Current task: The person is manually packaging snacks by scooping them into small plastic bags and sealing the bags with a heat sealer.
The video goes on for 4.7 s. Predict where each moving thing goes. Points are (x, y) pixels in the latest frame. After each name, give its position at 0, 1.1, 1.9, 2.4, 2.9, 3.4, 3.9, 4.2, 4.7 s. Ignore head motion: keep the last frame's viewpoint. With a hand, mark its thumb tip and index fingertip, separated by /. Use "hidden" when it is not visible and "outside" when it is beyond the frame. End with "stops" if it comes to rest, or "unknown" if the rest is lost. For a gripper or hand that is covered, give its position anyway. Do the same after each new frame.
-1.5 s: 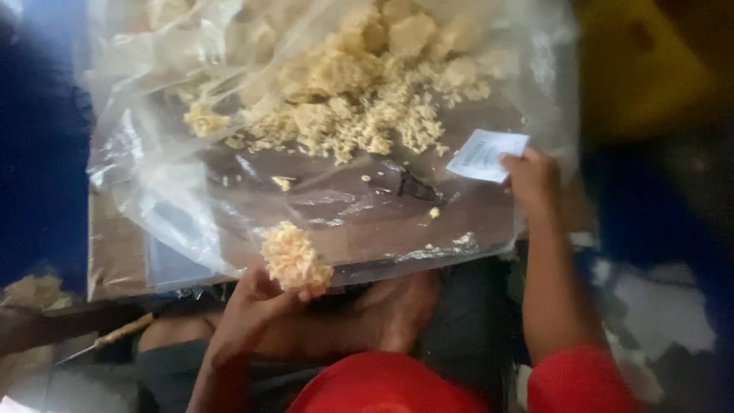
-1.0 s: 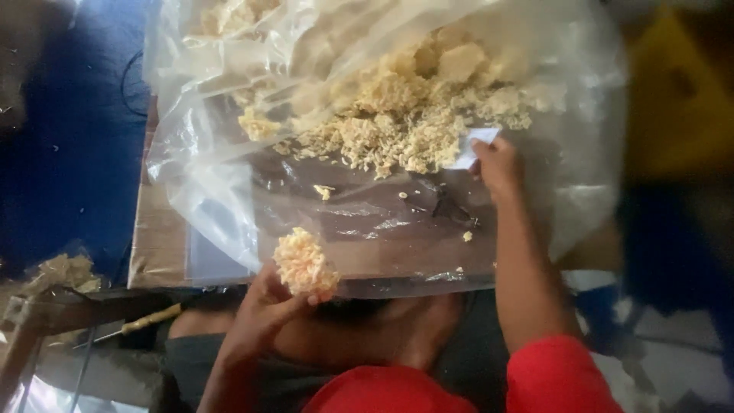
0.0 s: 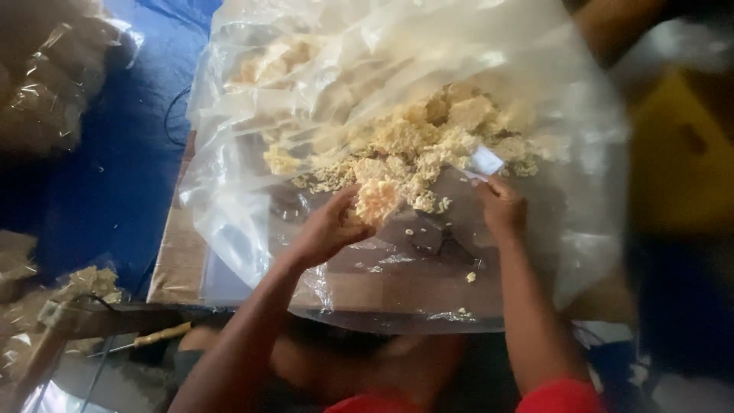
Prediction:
small clear bag filled with snacks: (376, 203) (397, 174) (400, 207) (382, 247) (253, 347) (146, 404) outside outside outside
white paper card: (482, 164) (469, 104) (598, 293) (597, 296) hidden hidden hidden hidden hidden
left hand: (377, 237)/(365, 189) (388, 207)/(385, 160) (393, 240)/(394, 188) (386, 284)/(374, 220) (244, 319)/(229, 307) (94, 393)/(105, 375) outside/(42, 411) outside/(62, 401) outside
right hand: (479, 184)/(480, 180) (514, 122)/(515, 116) (614, 313)/(619, 307) (396, 240)/(399, 221) (255, 306)/(259, 276) (136, 350)/(152, 328) (99, 365)/(111, 363) (104, 352)/(114, 357) (130, 348)/(141, 343)

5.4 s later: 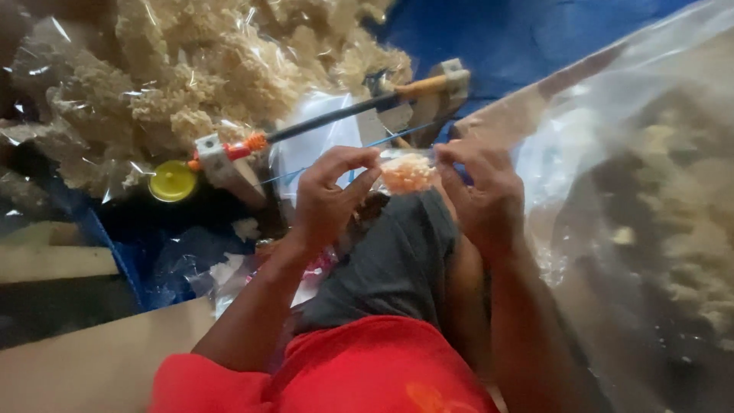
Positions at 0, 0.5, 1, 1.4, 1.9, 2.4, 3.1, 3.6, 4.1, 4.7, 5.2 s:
small clear bag filled with snacks: (407, 173) (367, 172) (369, 170) (369, 169) (377, 172) (536, 285) (632, 371) hidden hidden hidden hidden
left hand: (376, 172)/(377, 154) (333, 143)/(320, 138) (326, 135)/(308, 141) (328, 135)/(309, 143) (335, 140)/(316, 147) (539, 266)/(544, 252) (602, 381)/(635, 310) (523, 220)/(548, 218) (530, 168)/(523, 153) (528, 132)/(527, 132) (556, 131)/(552, 115)
right hand: (441, 163)/(442, 146) (398, 125)/(414, 113) (398, 112)/(418, 110) (398, 111)/(420, 112) (404, 117)/(431, 121) (550, 269)/(570, 245) (708, 365)/(676, 354) outside unknown

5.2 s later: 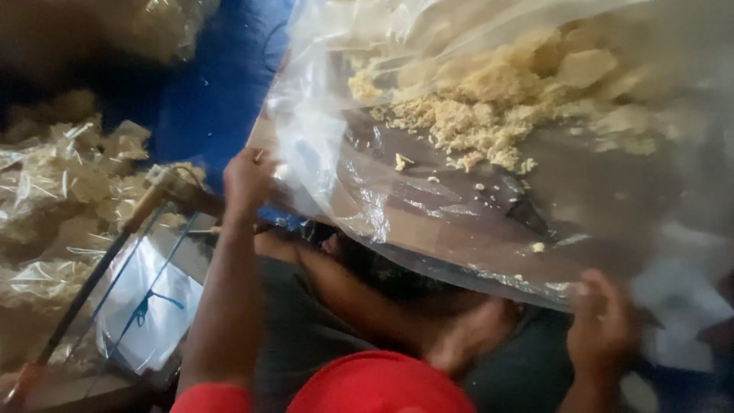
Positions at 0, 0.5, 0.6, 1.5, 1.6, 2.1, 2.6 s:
small dark metal scoop: (525, 213) (525, 213) (525, 213) (525, 213) (525, 213) (544, 177) (533, 96)
small empty clear bag: (275, 172) (261, 209) (323, 253) (418, 334) (372, 317) (352, 254) (343, 245)
left hand: (271, 163)/(264, 153) (247, 209)/(247, 193) (295, 266)/(304, 242) (392, 314)/(399, 312) (382, 294)/(391, 294) (337, 248)/(350, 248) (329, 249)/(335, 242)
right hand: (587, 286)/(592, 278) (533, 273)/(545, 253) (458, 301)/(479, 251) (418, 324)/(431, 310) (447, 294)/(463, 261) (526, 191)/(557, 161) (533, 115)/(547, 107)

